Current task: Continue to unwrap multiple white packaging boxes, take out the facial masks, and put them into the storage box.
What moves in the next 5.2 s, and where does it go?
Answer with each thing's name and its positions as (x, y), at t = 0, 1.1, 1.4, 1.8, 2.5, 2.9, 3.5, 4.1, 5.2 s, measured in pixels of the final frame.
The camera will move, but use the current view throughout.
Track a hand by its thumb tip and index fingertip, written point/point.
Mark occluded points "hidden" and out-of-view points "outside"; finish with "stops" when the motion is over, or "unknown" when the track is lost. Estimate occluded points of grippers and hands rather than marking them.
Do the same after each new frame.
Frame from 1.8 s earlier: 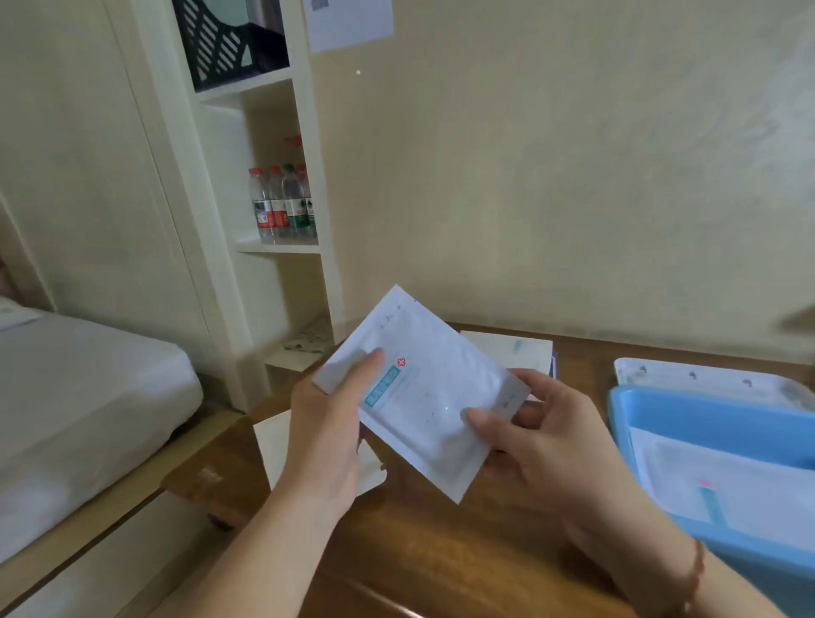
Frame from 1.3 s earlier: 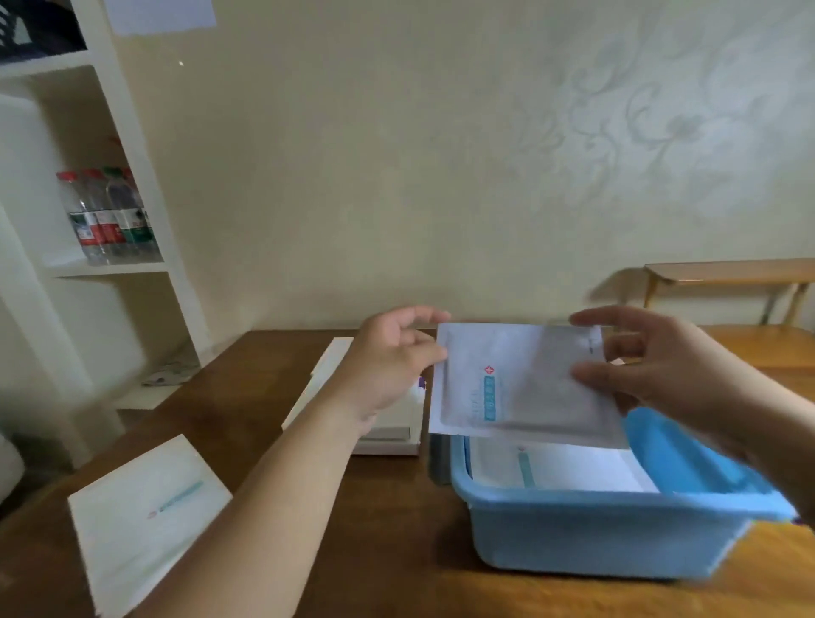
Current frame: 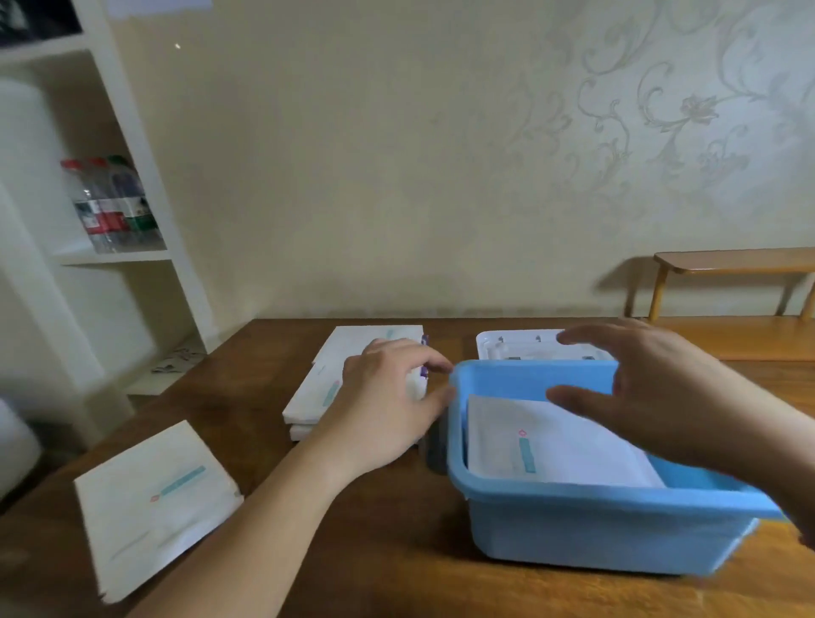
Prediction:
white facial mask sachet: hidden hidden hidden (147, 562) (158, 487) (199, 474) (550, 399) (551, 443) (427, 435)
white mask packaging box: (155, 505) (168, 472) (164, 482) (151, 475) (128, 539) (128, 539) (128, 539) (128, 539) (136, 483)
left hand: (457, 379)/(458, 363) (67, 495)/(93, 492) (80, 501)/(101, 513) (106, 521)/(126, 517) (130, 462)/(138, 443) (112, 422)/(128, 409) (474, 340)/(478, 333) (478, 386)/(475, 386) (115, 505)/(129, 501)
right hand: (542, 390)/(547, 328) (149, 544)/(138, 516) (192, 566)/(169, 558) (194, 568)/(201, 586) (221, 475)/(284, 383) (269, 484)/(276, 447) (612, 372)/(596, 340) (582, 422)/(578, 383) (187, 568)/(167, 544)

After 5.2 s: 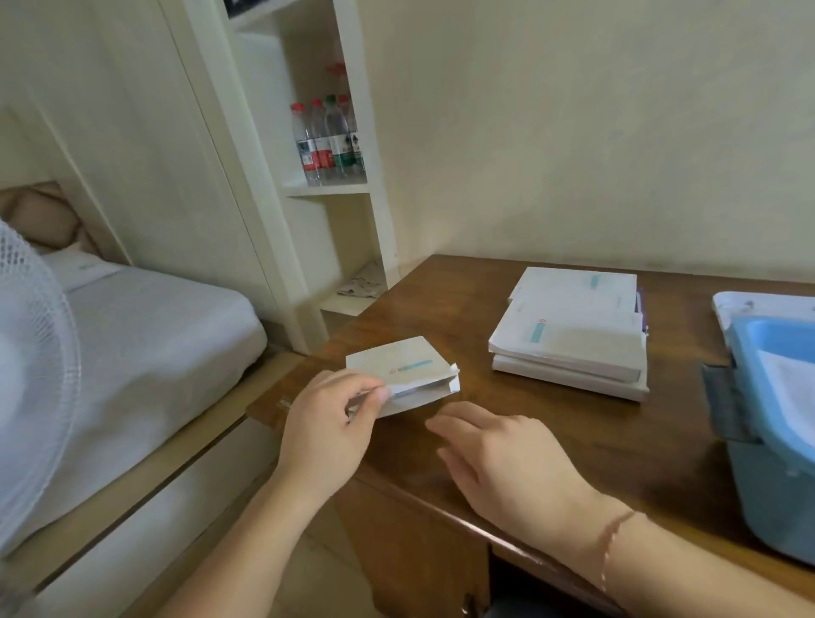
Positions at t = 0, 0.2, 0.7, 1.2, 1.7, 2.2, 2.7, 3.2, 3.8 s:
white facial mask sachet: hidden hidden hidden (426, 419) (506, 400) (655, 289) outside outside outside
left hand: (382, 385)/(386, 385) (378, 367)/(383, 369) (376, 358)/(386, 360) (400, 382)/(405, 378) (493, 360)/(496, 352) (609, 254)/(632, 231) outside outside outside
right hand: (442, 452)/(422, 427) (416, 430)/(400, 400) (406, 403)/(396, 386) (463, 454)/(454, 451) (519, 340)/(501, 341) (742, 313)/(758, 258) outside outside outside

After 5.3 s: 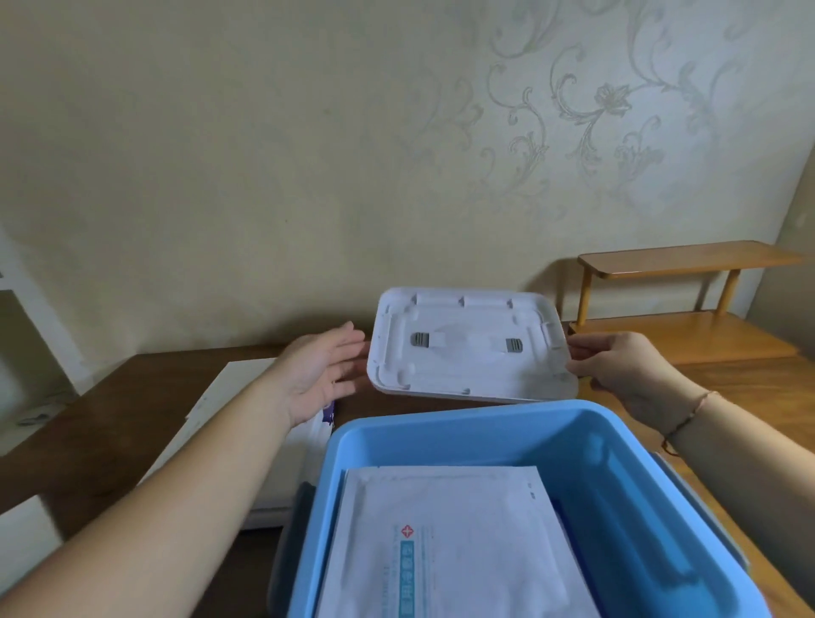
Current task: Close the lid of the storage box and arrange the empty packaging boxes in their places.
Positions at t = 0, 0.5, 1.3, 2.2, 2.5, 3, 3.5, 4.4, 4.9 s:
white mask packaging box: (23, 538) (23, 538) (23, 538) (23, 538) (23, 538) (23, 538) (35, 583) outside outside
white lid with grey handle: (469, 344) (482, 327) (507, 534) (510, 545) (510, 540) (137, 592) stops
left hand: (357, 330)/(368, 338) (322, 380)/(311, 358) (319, 521)/(322, 494) (350, 505)/(362, 510) (344, 516)/(331, 534) outside/(203, 542) outside outside outside
right hand: (568, 369)/(565, 347) (656, 340)/(634, 319) (672, 491)/(653, 467) (639, 486)/(636, 529) (634, 486)/(652, 539) (469, 589)/(454, 536) outside/(67, 553) outside outside

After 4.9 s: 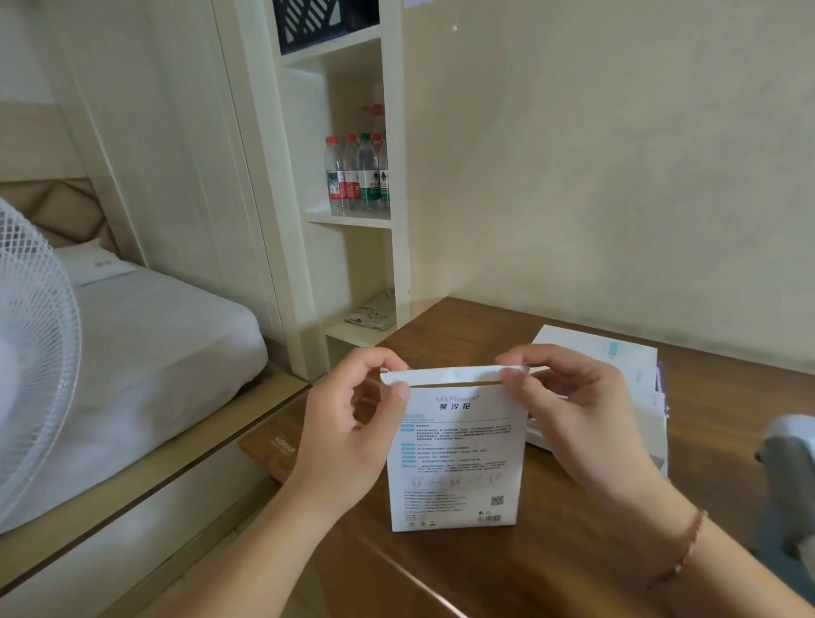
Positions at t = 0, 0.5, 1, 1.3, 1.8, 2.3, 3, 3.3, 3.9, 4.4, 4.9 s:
white mask packaging box: (455, 449) (454, 449) (455, 454) (453, 461) (451, 463) (447, 466) (605, 331) (602, 380) (589, 398) (539, 355) (458, 299)
stack of white packaging boxes: (649, 433) (649, 433) (649, 433) (649, 433) (649, 433) (649, 433) (649, 433) (649, 433) (590, 393) (539, 355) (458, 300)
left hand: (407, 379)/(412, 367) (407, 380)/(406, 380) (410, 391)/(407, 390) (404, 395)/(409, 389) (412, 401)/(411, 388) (438, 407)/(428, 379) (576, 373)/(575, 324) (601, 431)/(588, 388) (535, 355)/(524, 373) (508, 332)/(497, 360) (434, 306)/(402, 314)
right hand: (504, 370)/(499, 375) (495, 379)/(502, 388) (487, 364)/(491, 378) (453, 384)/(441, 386) (457, 384)/(442, 386) (437, 392)/(433, 391) (650, 326)/(677, 258) (629, 400)/(635, 352) (591, 390)/(658, 423) (558, 352)/(578, 364) (465, 302)/(474, 314)

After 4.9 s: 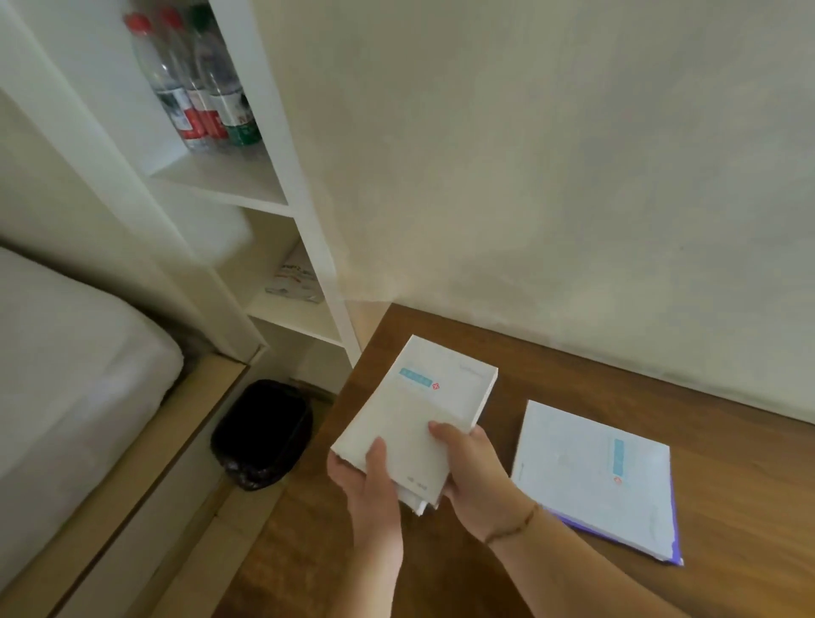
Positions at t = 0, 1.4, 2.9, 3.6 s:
white mask packaging box: (415, 415) (416, 326) (416, 326) hidden
stack of white packaging boxes: (415, 433) (400, 383) stops
white mask packaging box: (595, 478) (586, 470) (413, 325) (413, 325)
purple packaging box: (611, 536) (611, 536) (574, 455) (495, 387)
left hand: (382, 432)/(338, 435) (536, 455)/(507, 435) (543, 518)/(538, 482) (506, 460)/(490, 430)
right hand: (425, 423)/(437, 414) (622, 471)/(650, 456) (550, 511)/(566, 488) (515, 415)/(538, 380)

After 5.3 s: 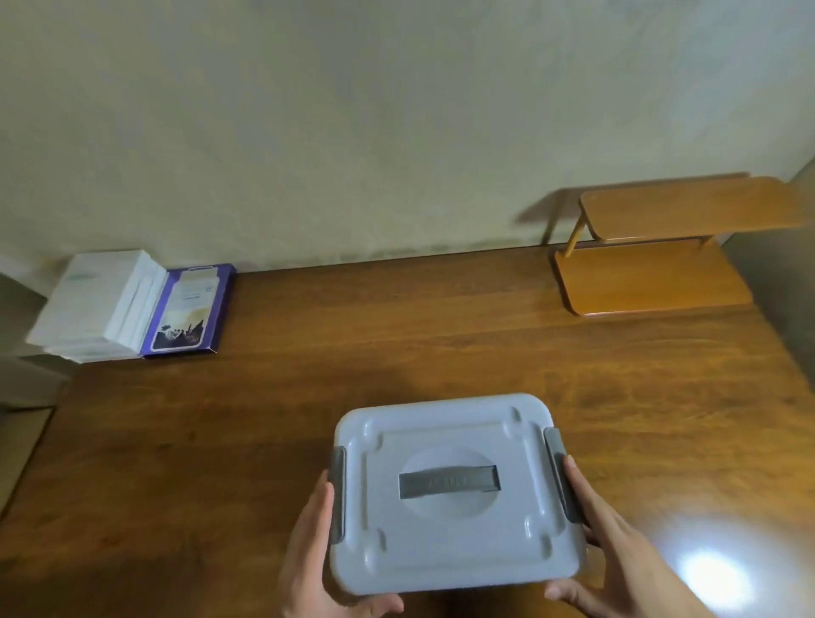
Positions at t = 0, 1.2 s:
blue plastic storage box: (456, 516) (404, 290)
white lid with grey handle: (452, 489) (398, 243)
left hand: (406, 568)/(340, 490) (368, 292)/(320, 251)
right hand: (544, 597)/(566, 450) (453, 281)/(475, 222)

